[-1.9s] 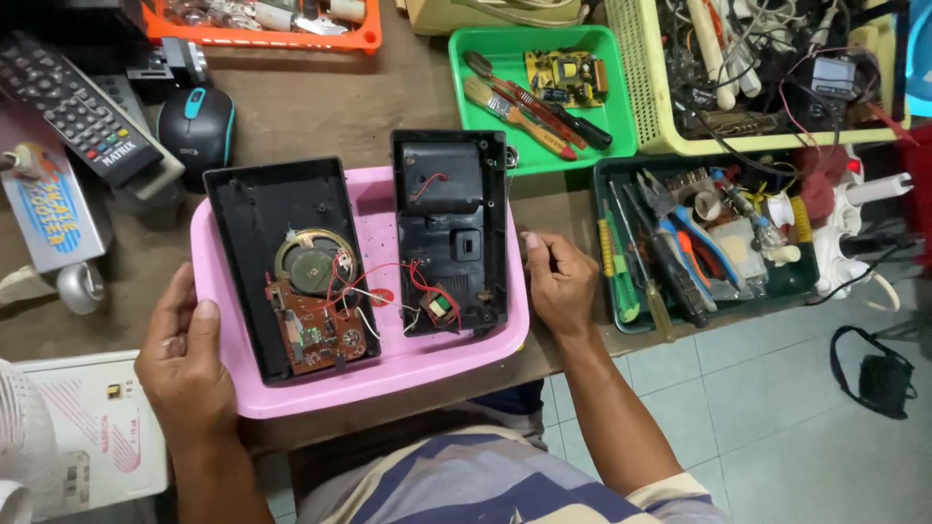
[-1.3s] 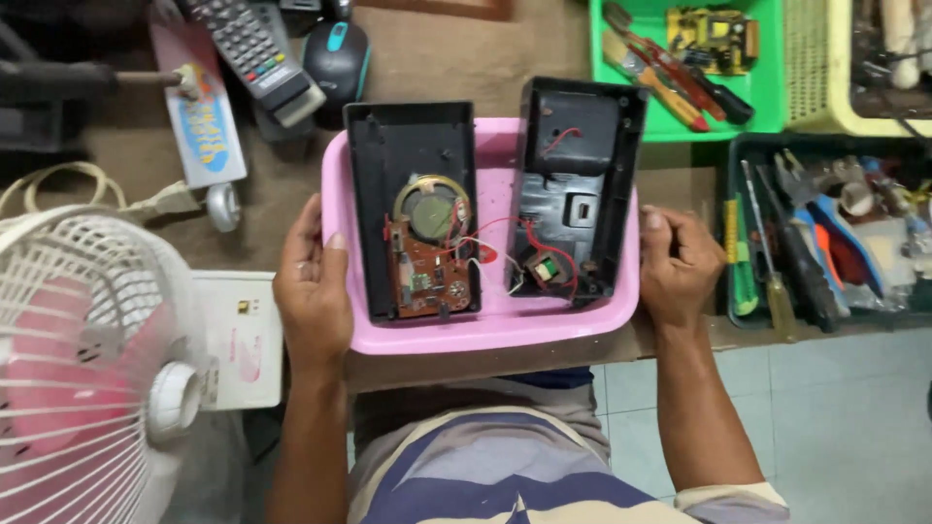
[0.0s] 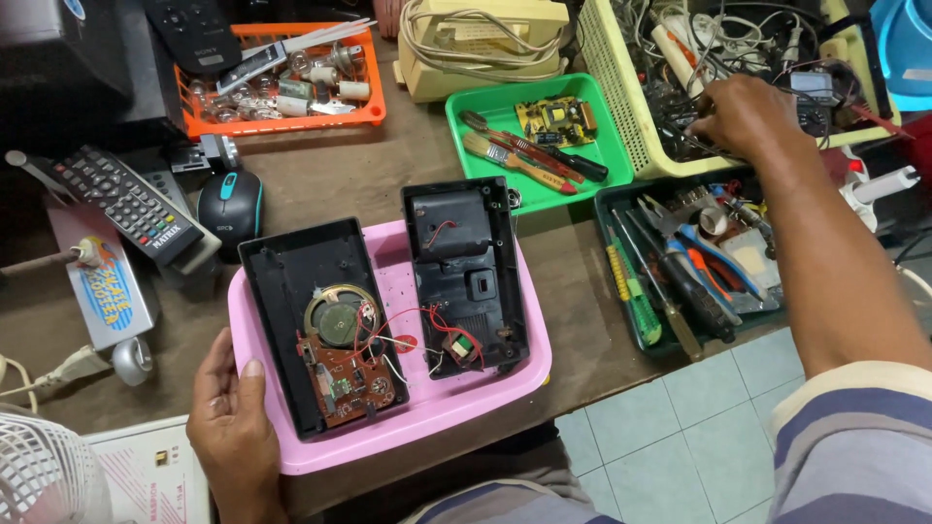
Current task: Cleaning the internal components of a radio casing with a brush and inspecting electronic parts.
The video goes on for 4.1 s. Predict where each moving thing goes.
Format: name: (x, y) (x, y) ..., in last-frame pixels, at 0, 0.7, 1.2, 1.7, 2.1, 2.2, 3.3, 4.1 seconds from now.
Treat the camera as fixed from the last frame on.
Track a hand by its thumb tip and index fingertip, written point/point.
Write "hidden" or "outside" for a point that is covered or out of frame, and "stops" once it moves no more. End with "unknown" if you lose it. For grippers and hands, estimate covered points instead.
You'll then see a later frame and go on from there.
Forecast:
small black box capacitor with wires: hidden (732, 95) (796, 47) (762, 30) (766, 40) (763, 38) (396, 253) (385, 234)
left hand: (250, 367)/(225, 335) (252, 368)/(228, 338) (271, 393)/(251, 367) (390, 382)/(384, 347) (445, 357)/(445, 324) (456, 357)/(459, 320) (369, 283)/(376, 260) (351, 270)/(349, 244)
right hand: (690, 135)/(703, 119) (746, 81)/(742, 91) (811, 34)/(823, 28) (776, 45)/(780, 13) (793, 19)/(784, 30) (792, 15)/(788, 27) (452, 243)/(439, 236) (418, 216)/(435, 210)

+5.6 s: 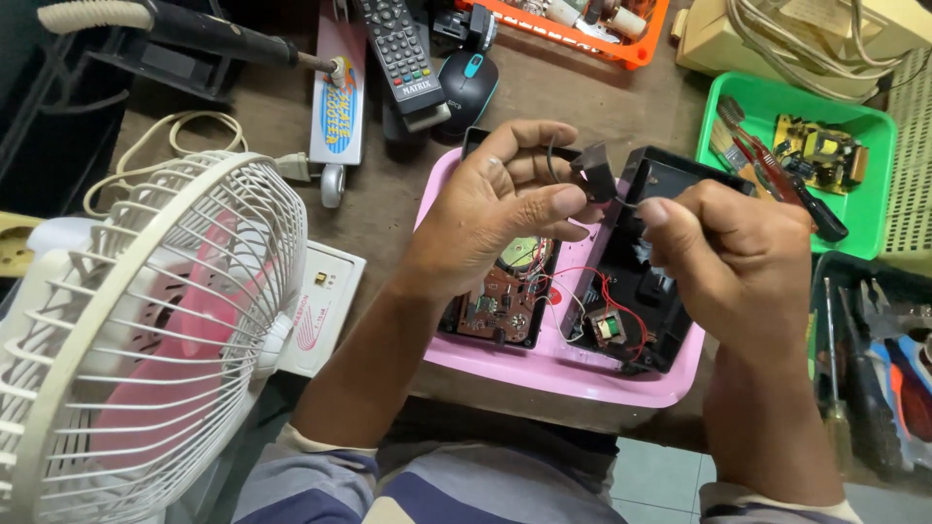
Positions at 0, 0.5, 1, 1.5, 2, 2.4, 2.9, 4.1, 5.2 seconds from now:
small black box capacitor with wires: (594, 175) (587, 238) (579, 341) (577, 382) (556, 405) (516, 355) (533, 330) (582, 263) (598, 265)
wooden paintbrush with red tip: (748, 173) (748, 173) (748, 173) (748, 173) (748, 173) (748, 173) (748, 173) (856, 217) (851, 373)
left hand: (575, 196)/(573, 139) (563, 266)/(579, 200) (577, 379)/(579, 319) (579, 404)/(583, 361) (547, 420)/(564, 393) (511, 374)/(518, 349) (526, 336)/(540, 309) (571, 248)/(603, 233) (588, 251)/(627, 231)
right hand: (654, 199)/(661, 258) (613, 281)/(639, 280) (615, 351)/(604, 329) (608, 389)/(598, 379) (561, 421)/(559, 396) (685, 381)/(685, 364) (787, 229)/(780, 224) (867, 241)/(840, 202) (810, 352)/(822, 345)

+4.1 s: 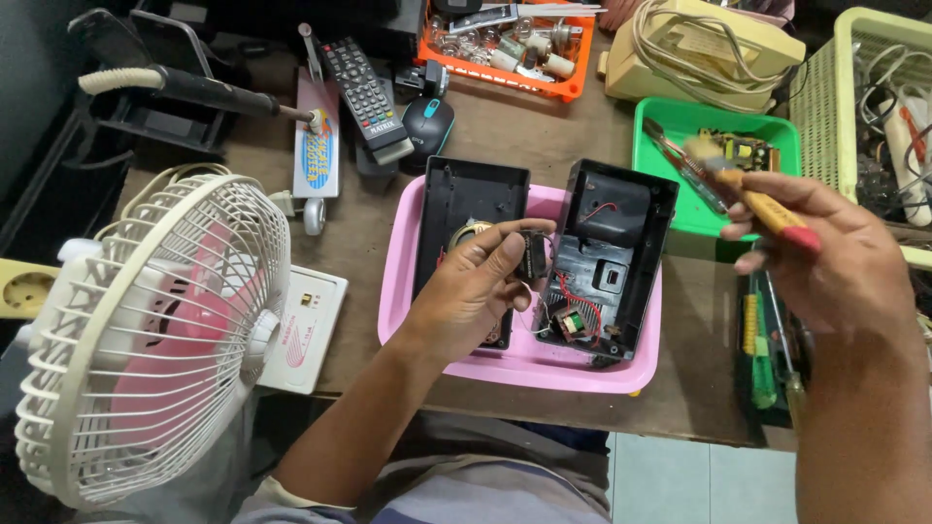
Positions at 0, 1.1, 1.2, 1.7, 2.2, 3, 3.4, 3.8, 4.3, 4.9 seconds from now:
small black box capacitor with wires: (533, 255) (546, 255) (545, 260) (530, 249) (537, 246) (599, 256) (662, 327) (668, 332) (655, 327) (637, 370)
wooden paintbrush with red tip: (754, 196) (730, 297) (660, 300) (634, 367) (612, 330) (756, 357) (784, 434) (826, 388) (826, 388) (712, 370)
left hand: (520, 241)/(549, 229) (535, 242)/(568, 224) (535, 240)/(567, 238) (519, 245)/(559, 235) (522, 241)/(549, 222) (585, 242)/(611, 221) (660, 316)/(687, 315) (656, 318)/(681, 324) (643, 333)/(664, 304) (623, 352)/(646, 345)
right hand: (770, 216)/(742, 186) (707, 292)/(713, 283) (631, 299)/(639, 289) (611, 391)/(617, 359) (589, 343)/(603, 323) (762, 341)/(773, 334) (766, 430)/(777, 418) (806, 367)/(825, 364) (792, 373)/(834, 362) (684, 362)/(656, 336)

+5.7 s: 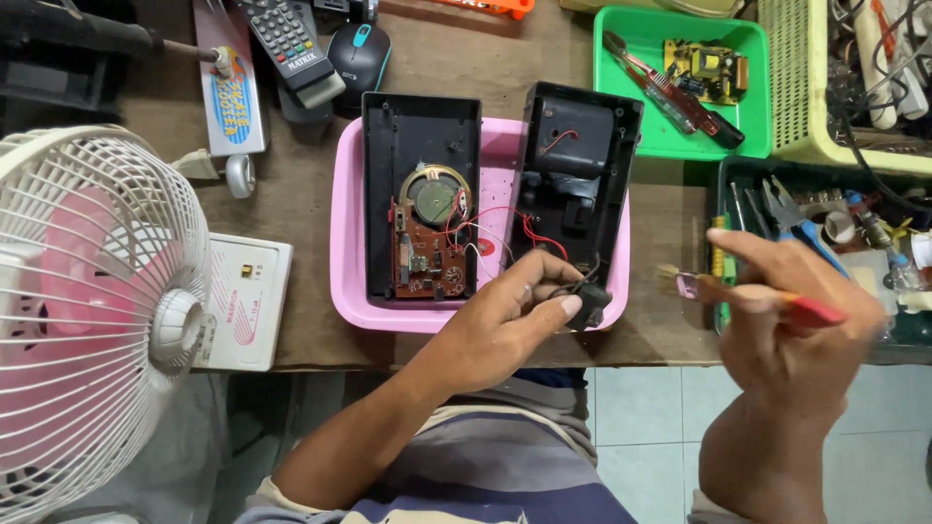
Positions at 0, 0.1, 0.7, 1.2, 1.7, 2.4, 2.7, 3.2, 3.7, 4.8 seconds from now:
small black box capacitor with wires: (587, 304) (586, 301) (567, 247) (563, 239) (552, 233) (572, 248) (577, 268) (556, 244) (544, 249) (558, 262)
wooden paintbrush with red tip: (750, 297) (776, 300) (624, 345) (617, 345) (620, 354) (689, 349) (699, 333) (635, 340) (659, 346) (699, 310)
left hand: (571, 304)/(580, 293) (572, 298)/(592, 258) (571, 256)/(573, 227) (558, 255)/(557, 229) (547, 250)/(542, 220) (554, 255)/(568, 230) (568, 276)/(579, 248) (552, 256)/(551, 237) (530, 240)/(534, 226) (543, 244)/(556, 228)
right hand: (751, 284)/(721, 237) (826, 309)/(758, 242) (607, 333)/(615, 318) (593, 329)/(598, 314) (598, 330)/(591, 323) (653, 336)/(666, 311) (664, 301)/(670, 287) (603, 320)/(611, 307) (638, 318)/(639, 325) (680, 304)/(688, 294)

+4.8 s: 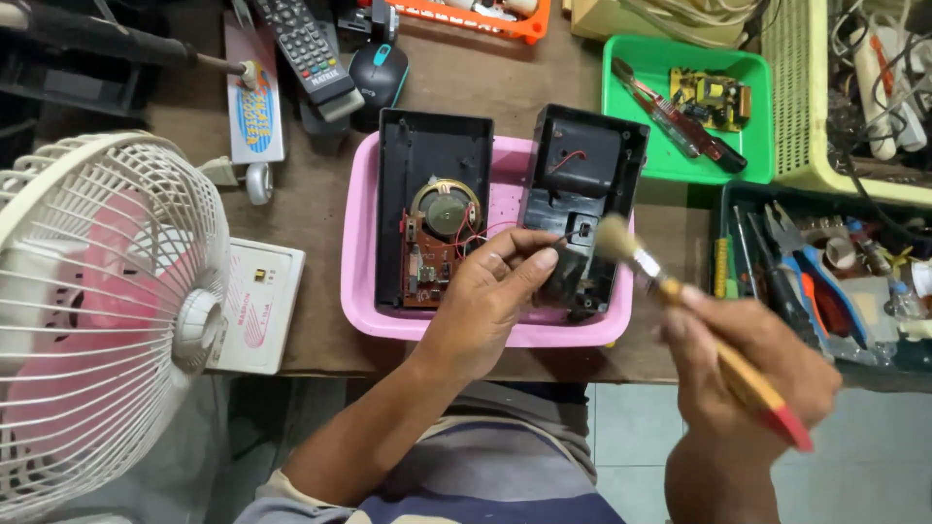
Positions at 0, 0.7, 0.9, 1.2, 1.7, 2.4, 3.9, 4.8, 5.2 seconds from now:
wooden paintbrush with red tip: (699, 323) (671, 372) (676, 374) (672, 371) (677, 358) (660, 364) (703, 343) (697, 332) (730, 351)
left hand: (548, 256)/(561, 241) (555, 265)/(546, 252) (545, 268)/(530, 256) (562, 272)/(544, 236) (543, 271)/(564, 227) (553, 272)/(560, 247) (553, 278)/(548, 247) (562, 280)/(572, 257) (546, 264)/(565, 243)
right hand: (680, 317)/(688, 308) (647, 353)/(660, 340) (645, 340)/(653, 343) (641, 344)/(648, 347) (649, 337)/(655, 331) (627, 336)/(627, 350) (657, 305)/(657, 324) (641, 302)/(649, 312) (675, 328)/(709, 311)

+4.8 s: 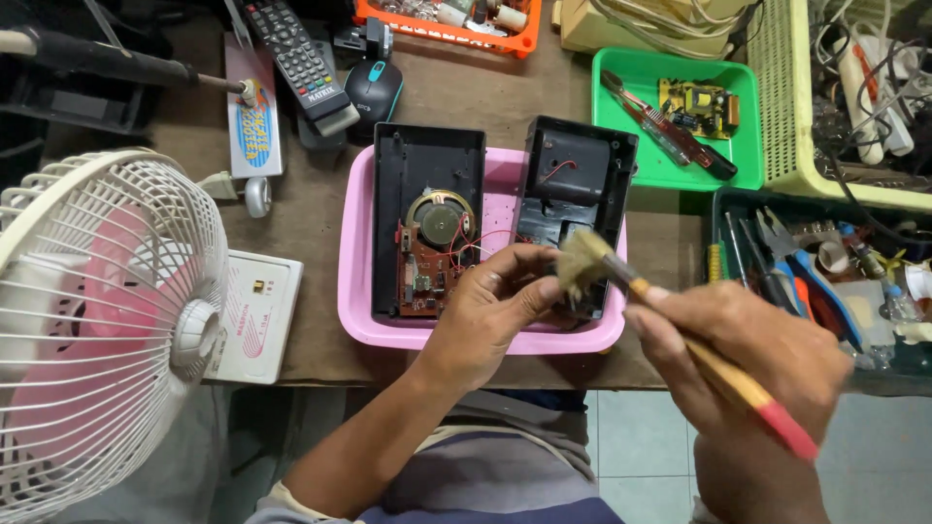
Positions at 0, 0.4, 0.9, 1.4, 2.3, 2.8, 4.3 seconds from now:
small black box capacitor with wires: (571, 277) (559, 274) (555, 274) (568, 269) (538, 261) (555, 261) (462, 215)
wooden paintbrush with red tip: (684, 335) (720, 353) (729, 340) (695, 301) (709, 339) (626, 347) (650, 287)
left hand: (556, 286)/(567, 263) (541, 271)/(560, 250) (538, 270)/(559, 248) (562, 288)/(563, 236) (543, 282)/(529, 233) (540, 287)/(514, 229) (462, 240)/(462, 197)
right hand: (630, 306)/(638, 315) (664, 331)/(697, 314) (677, 337)/(716, 309) (649, 289)/(674, 273) (666, 323)/(694, 308) (580, 333)/(596, 328) (668, 308)/(652, 274)

